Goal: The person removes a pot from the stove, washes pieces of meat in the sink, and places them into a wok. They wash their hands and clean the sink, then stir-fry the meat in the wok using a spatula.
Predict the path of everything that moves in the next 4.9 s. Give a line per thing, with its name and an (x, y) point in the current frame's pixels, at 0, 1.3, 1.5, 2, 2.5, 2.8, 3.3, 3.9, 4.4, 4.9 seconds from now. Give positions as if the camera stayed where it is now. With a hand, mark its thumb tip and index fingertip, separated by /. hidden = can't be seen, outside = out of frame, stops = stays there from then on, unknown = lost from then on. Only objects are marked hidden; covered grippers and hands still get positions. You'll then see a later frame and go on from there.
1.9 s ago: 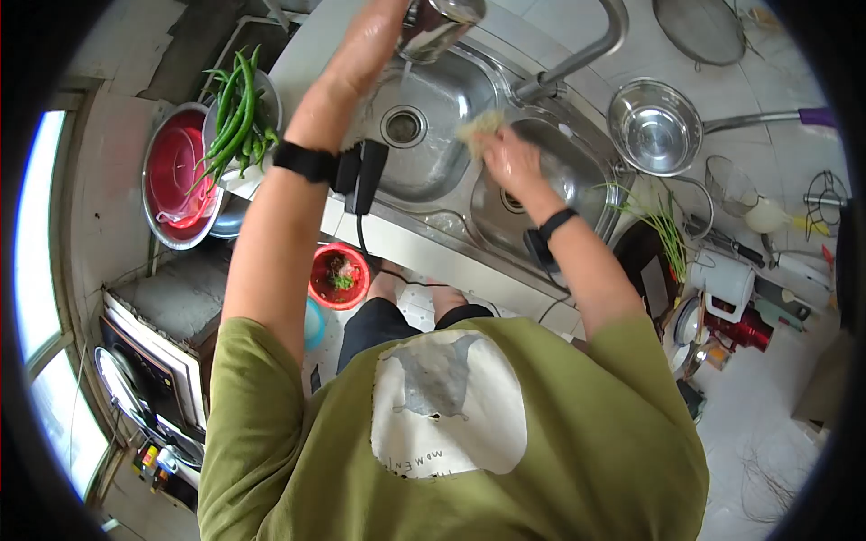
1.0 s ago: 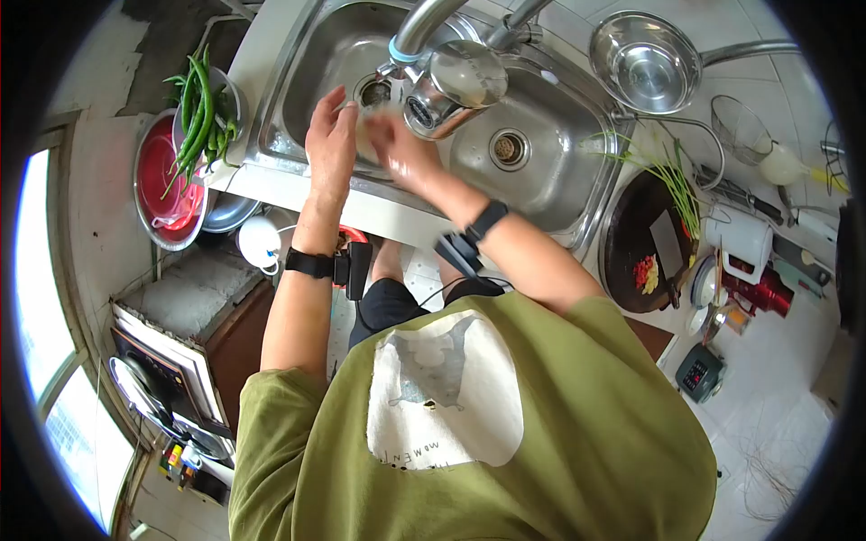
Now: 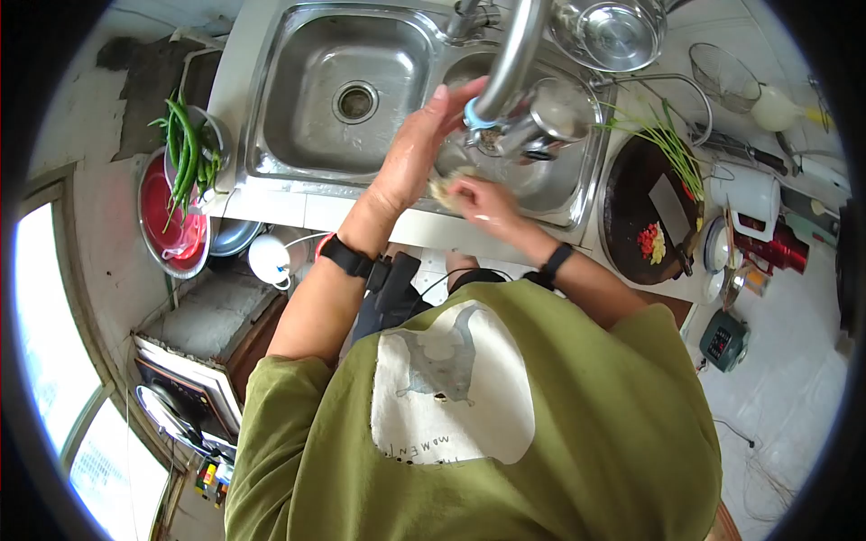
steel gooseneck faucet with filter: (511, 65) (506, 17) stops
pale yellow dish scrubber: (448, 189) (422, 92) (432, 109) (454, 149) (471, 182) (432, 183) (500, 128) (483, 120) (469, 114) (469, 114)
left hand: (455, 93)/(486, 86) (458, 126)/(451, 106) (443, 146)/(439, 123) (440, 179)/(439, 155) (453, 164)/(443, 165) (452, 144)/(452, 150) (459, 128)/(463, 127) (466, 135)/(466, 130) (448, 140)/(451, 138) (458, 145)/(460, 142)
right hand: (457, 199)/(453, 192) (437, 121)/(443, 94) (465, 182)/(460, 170) (431, 156)/(431, 133) (495, 184)/(494, 181) (463, 190)/(459, 179) (484, 143)/(492, 119) (435, 111)/(422, 110) (644, 238)/(644, 229) (685, 267)/(695, 256)

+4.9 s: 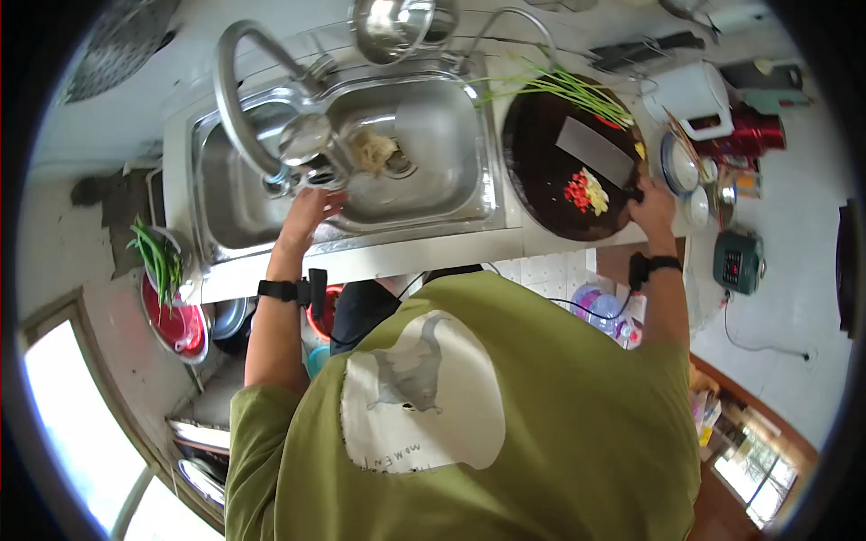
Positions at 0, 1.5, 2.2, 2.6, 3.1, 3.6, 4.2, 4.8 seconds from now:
cleaver with black handle: (597, 153) (317, 156) (385, 186) (385, 186) (385, 186) hidden hidden hidden
left hand: (326, 188)/(339, 182) (291, 229)/(295, 213) (299, 233)/(303, 224) (274, 328)/(276, 320) (301, 424)/(300, 414) (397, 501)/(395, 497) outside outside
right hand: (635, 201)/(641, 185) (360, 204)/(366, 204) (372, 173)/(380, 168) (327, 55)/(326, 58) (371, 118)/(369, 126) (335, 401)/(333, 397) outside outside

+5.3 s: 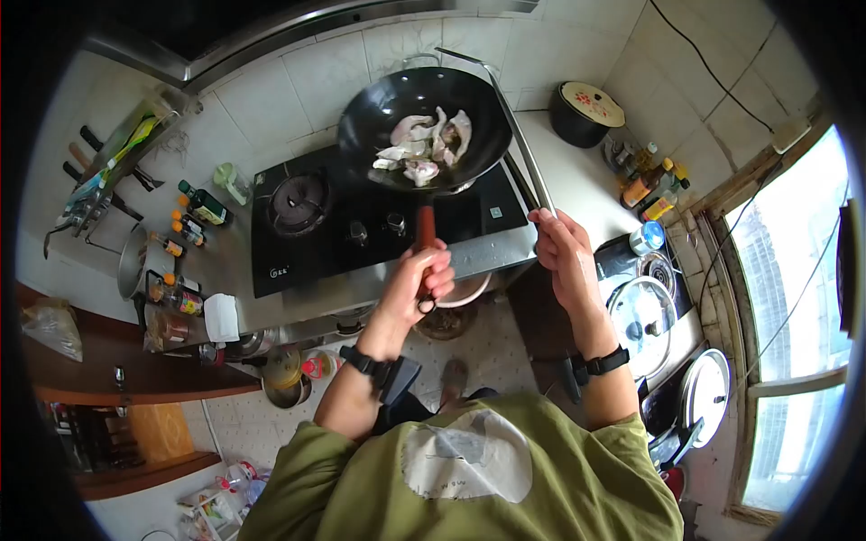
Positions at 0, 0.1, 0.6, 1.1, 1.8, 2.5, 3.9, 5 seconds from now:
black wok with wooden handle: (425, 130) (441, 127) (429, 133) (437, 132) (436, 152) (441, 135) stops
long metal spatula: (516, 130) (516, 128) (511, 142) (528, 139) (524, 144) (521, 148) (394, 140) (438, 146)
pale meat pieces: (425, 146) (435, 138) (425, 150) (432, 140) (468, 156) (439, 144) (394, 152) (400, 132)
left hand: (444, 250)/(444, 247) (439, 246)/(439, 245) (430, 257)/(431, 255) (435, 251)/(433, 254) (426, 275)/(428, 271) (443, 248)/(445, 243) (434, 250)/(432, 245) (425, 249)/(426, 245)
right hand: (545, 213)/(531, 221) (551, 211)/(536, 221) (550, 222)/(533, 233) (563, 223)/(548, 231) unknown

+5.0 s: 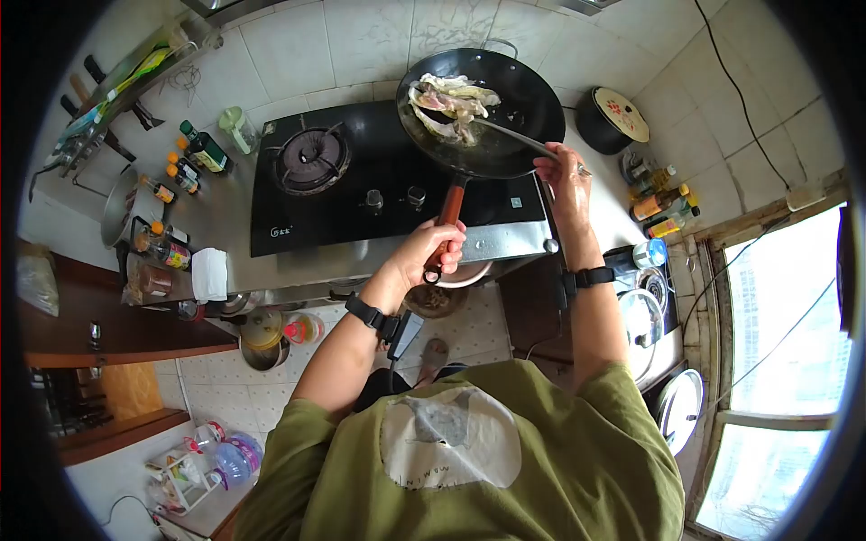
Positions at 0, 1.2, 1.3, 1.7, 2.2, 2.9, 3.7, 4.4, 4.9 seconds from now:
long metal spatula: (517, 137) (570, 130) (575, 139) (563, 148) (513, 145) (493, 165) (568, 120) (547, 131) (541, 129)
pale meat pieces: (449, 105) (469, 126) (470, 127) (466, 127) (467, 111) (466, 128) stops
right hand: (563, 149)/(547, 149) (660, 146)/(642, 141) (656, 137)/(637, 136) (625, 108)/(608, 122) (560, 158)/(544, 158) (525, 221)/(520, 215) (582, 147)/(580, 143) (574, 151)/(565, 151) (569, 166)/(562, 162)

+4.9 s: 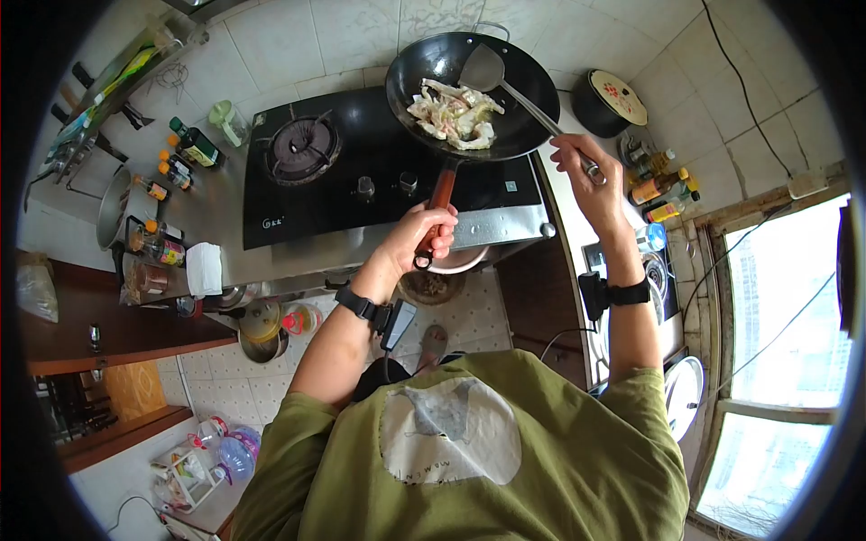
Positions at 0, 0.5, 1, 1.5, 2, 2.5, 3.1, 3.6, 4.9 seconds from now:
black wok with wooden handle: (472, 96) (497, 101) (497, 111) (481, 99) (459, 85) (453, 89) (453, 94) (468, 88) (459, 93)
long metal spatula: (532, 110) (551, 111) (585, 118) (578, 94) (532, 80) (533, 78) (545, 95) (562, 106) (546, 123)
pale meat pieces: (455, 114) (488, 116) (480, 98) (471, 107) (444, 88) (436, 91) (434, 109) (469, 101) (456, 106)
left hand: (455, 218)/(455, 213) (462, 231)/(462, 225) (451, 243)/(452, 239) (465, 223)/(465, 217) (439, 212)/(437, 204) (434, 222)/(433, 212) (436, 232)/(434, 224) (457, 215)/(458, 208) (471, 209)/(468, 202)
right hand: (562, 148)/(555, 143) (593, 165)/(581, 160) (626, 167)/(612, 164) (612, 119)/(603, 119) (562, 92)/(559, 99) (540, 55)/(544, 64) (582, 133)/(575, 124) (601, 156)/(593, 148) (570, 162)/(567, 156)

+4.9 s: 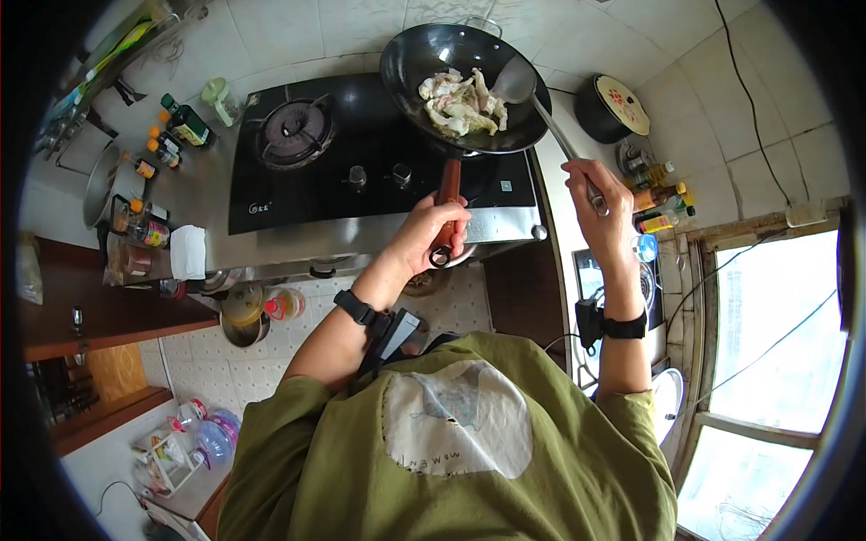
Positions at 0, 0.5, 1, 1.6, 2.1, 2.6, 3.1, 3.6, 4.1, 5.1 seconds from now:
long metal spatula: (555, 131) (526, 117) (529, 109) (526, 129) (512, 110) (498, 96) (553, 128) (561, 126) (519, 116) (529, 116)
pale meat pieces: (461, 103) (460, 103) (458, 103) (460, 101) (462, 102) (459, 105) (473, 101) (472, 106) (474, 119) (473, 113)
left hand: (467, 212)/(465, 204) (466, 211)/(464, 205) (466, 212)/(461, 204) (478, 219)/(471, 209) (478, 218)/(472, 208) (477, 218)/(472, 208) (493, 217)/(488, 206) stops
right hand: (576, 174)/(573, 168) (536, 140)/(535, 136) (544, 130)/(541, 124) (556, 171)/(550, 162) (529, 143)/(527, 135) (522, 134)/(517, 124) (569, 165)/(566, 157) (578, 158)/(577, 151) (539, 144)/(533, 138) (555, 141)/(548, 136)

